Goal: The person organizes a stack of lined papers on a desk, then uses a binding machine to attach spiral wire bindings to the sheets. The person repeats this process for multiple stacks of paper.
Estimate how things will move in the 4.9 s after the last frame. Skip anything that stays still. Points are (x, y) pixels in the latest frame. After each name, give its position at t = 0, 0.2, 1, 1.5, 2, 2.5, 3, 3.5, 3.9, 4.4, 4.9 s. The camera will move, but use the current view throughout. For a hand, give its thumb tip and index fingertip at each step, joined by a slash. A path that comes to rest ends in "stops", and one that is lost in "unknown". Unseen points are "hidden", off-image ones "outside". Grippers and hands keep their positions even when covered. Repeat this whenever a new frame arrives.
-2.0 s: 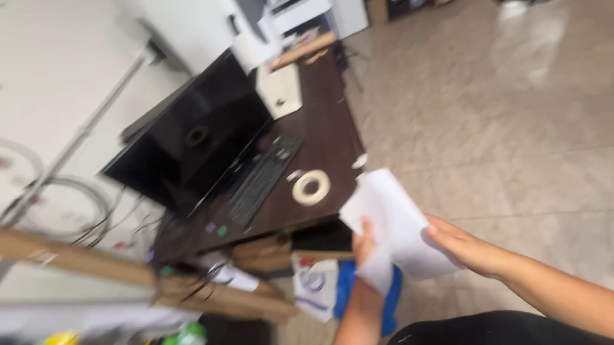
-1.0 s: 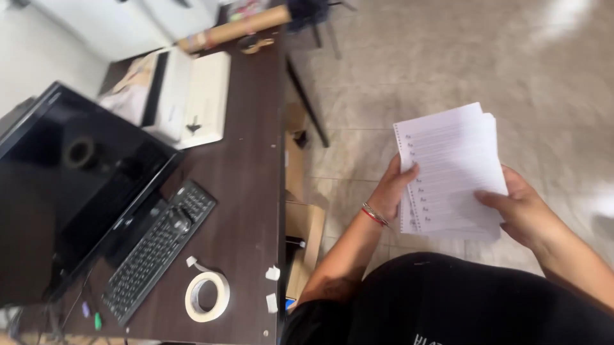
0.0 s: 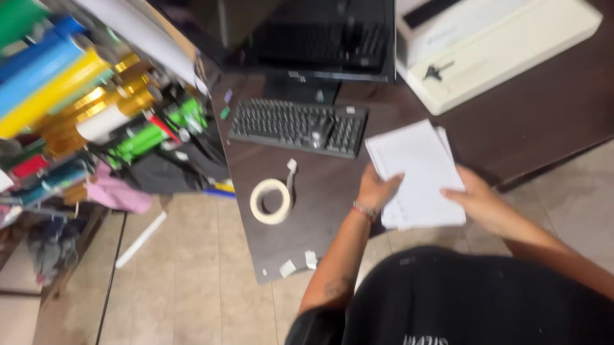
stack of punched lined sheets: (415, 176) (416, 154) (421, 160) (416, 170) (416, 166) (418, 173) (422, 174) (418, 184) stops
left hand: (400, 174)/(390, 162) (405, 172)/(370, 146) (389, 218)/(388, 212) (417, 217)/(416, 201) (387, 216)/(389, 197) (415, 221)/(414, 201) (407, 225)/(416, 204) (412, 221)/(414, 214) (407, 226)/(410, 215) (405, 223)/(416, 204) (402, 225)/(414, 206)
right hand: (439, 190)/(435, 168) (444, 170)/(437, 147) (454, 139)/(445, 121) (453, 159)/(437, 129) (457, 163)/(440, 114) (459, 173)/(440, 124) (463, 184)/(440, 131) (458, 182)/(434, 133) (457, 174)/(434, 129) (455, 168)/(436, 116) (447, 164)/(430, 116)

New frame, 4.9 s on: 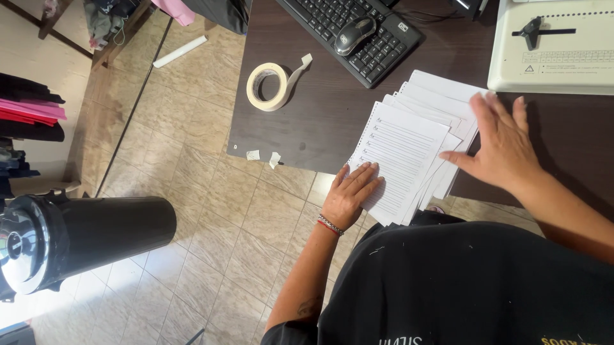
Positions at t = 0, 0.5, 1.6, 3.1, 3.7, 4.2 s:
right hand: (439, 159)/(470, 96) (436, 158)/(468, 97) (430, 160)/(459, 102) (432, 150)/(459, 100) (433, 122)/(458, 90) (449, 118)/(456, 94)

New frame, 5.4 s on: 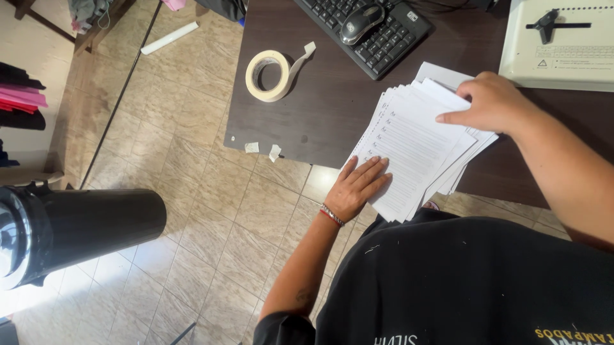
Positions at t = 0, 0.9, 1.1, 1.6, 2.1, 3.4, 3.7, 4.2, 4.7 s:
stack of punched lined sheets: (411, 153) (363, 122) (333, 102) (331, 122) (321, 87) (315, 114) stops
single lined handwriting sheet: hidden hidden (440, 130) (440, 130) (440, 130) (440, 130) (440, 130) (434, 140) (329, 94)
left hand: (371, 178)/(388, 173) (320, 156)/(312, 141) (286, 127)/(277, 121) (306, 141)/(295, 127) (284, 115)/(284, 108) (346, 172)/(347, 177) (402, 190)/(418, 157) (392, 176)/(403, 169) (311, 145)/(304, 138)
right hand: (436, 120)/(456, 106) (409, 126)/(405, 102) (375, 108)/(372, 94) (346, 124)/(359, 100) (366, 103)/(376, 67) (423, 108)/(422, 100) (443, 180)/(451, 134) (459, 176)/(466, 142) (435, 202)/(429, 182)

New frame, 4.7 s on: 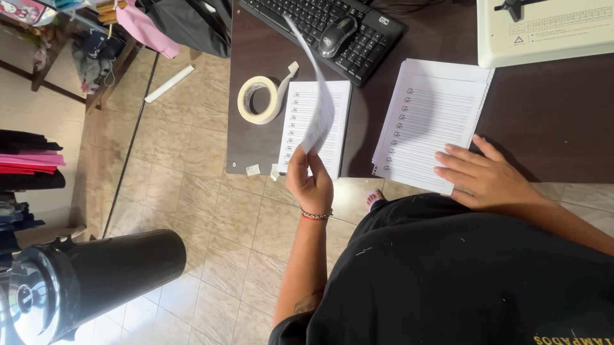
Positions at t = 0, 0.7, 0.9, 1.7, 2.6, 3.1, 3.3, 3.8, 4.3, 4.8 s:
single lined handwriting sheet: (319, 101) (349, 104) (392, 124) (329, 148) (321, 128) (317, 125) (316, 124) (425, 104) outside (611, 15)
left hand: (311, 153)/(303, 147) (328, 159)/(326, 156) (359, 176)/(365, 172) (308, 186)/(301, 180) (303, 175)/(301, 176) (302, 172)/(301, 175) (297, 169)/(297, 172) (340, 143)/(351, 133) (547, 78)/(574, 48) (602, 81)/(592, 28)
right hand: (448, 190)/(437, 171) (442, 185)/(444, 168) (444, 163)/(445, 131) (339, 116)/(335, 110) (328, 90)/(323, 74) (329, 85)/(324, 72) (328, 86)/(325, 73) (479, 75)/(462, 71) outside outside

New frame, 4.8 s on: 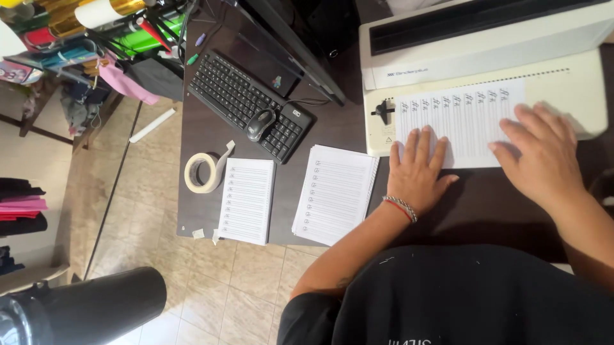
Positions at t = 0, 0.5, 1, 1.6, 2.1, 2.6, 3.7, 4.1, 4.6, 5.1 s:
left hand: (455, 179)/(442, 138) (451, 181)/(441, 140) (452, 180)/(440, 141) (454, 177)/(443, 138) (454, 179)/(442, 137) (454, 179)/(442, 138) (443, 168)/(421, 133) (396, 122)/(383, 103) (392, 124)/(382, 104) (391, 124)/(383, 104)
right hand: (497, 145)/(504, 126) (491, 156)/(504, 134) (491, 155)/(503, 134) (491, 151)/(503, 130) (492, 151)/(504, 129) (491, 149)/(503, 128) (486, 150)/(499, 129) stops

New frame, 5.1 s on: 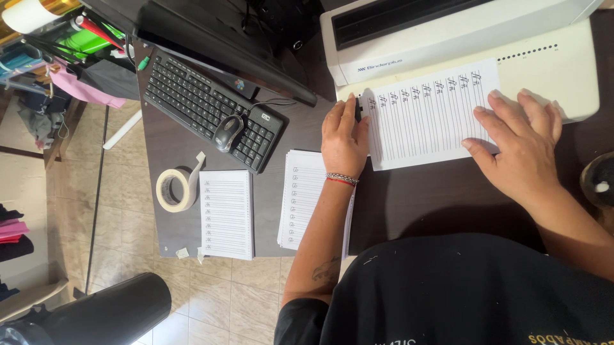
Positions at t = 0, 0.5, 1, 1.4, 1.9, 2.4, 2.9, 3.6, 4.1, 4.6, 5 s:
left hand: (363, 119)/(352, 98) (364, 119)/(349, 98) (369, 120)/(349, 98) (404, 145)/(389, 124) (429, 166)/(411, 132) (427, 164)/(409, 131) (427, 165)/(409, 131) (432, 168)/(409, 131) (431, 166)/(408, 129) (432, 161)/(406, 125) (432, 157)/(406, 121)
right hand: (465, 142)/(478, 115) (464, 142)/(477, 116) (463, 142)/(475, 116) (462, 143)/(475, 118) (462, 143)/(475, 117) (463, 143)/(474, 117) (462, 143)/(474, 117) (463, 141)/(474, 116) (463, 137)/(474, 113) (462, 133)/(473, 109) (461, 130)/(471, 105)

